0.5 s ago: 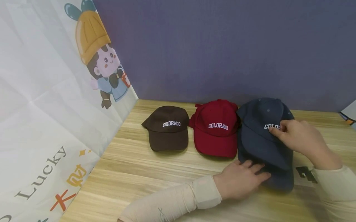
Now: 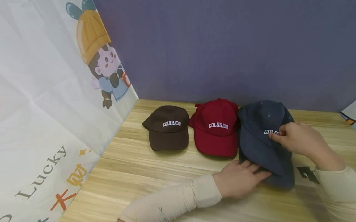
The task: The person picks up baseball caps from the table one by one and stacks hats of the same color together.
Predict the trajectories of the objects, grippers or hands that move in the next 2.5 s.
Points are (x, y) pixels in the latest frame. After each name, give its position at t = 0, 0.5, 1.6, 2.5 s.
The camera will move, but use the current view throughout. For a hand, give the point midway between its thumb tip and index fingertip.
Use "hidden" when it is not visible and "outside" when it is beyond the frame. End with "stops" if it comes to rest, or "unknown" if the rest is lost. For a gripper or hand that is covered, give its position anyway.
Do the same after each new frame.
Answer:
navy blue baseball cap: (266, 136) (267, 141) (264, 144) (265, 144)
right hand: (279, 141) (279, 146) (273, 147) (272, 148)

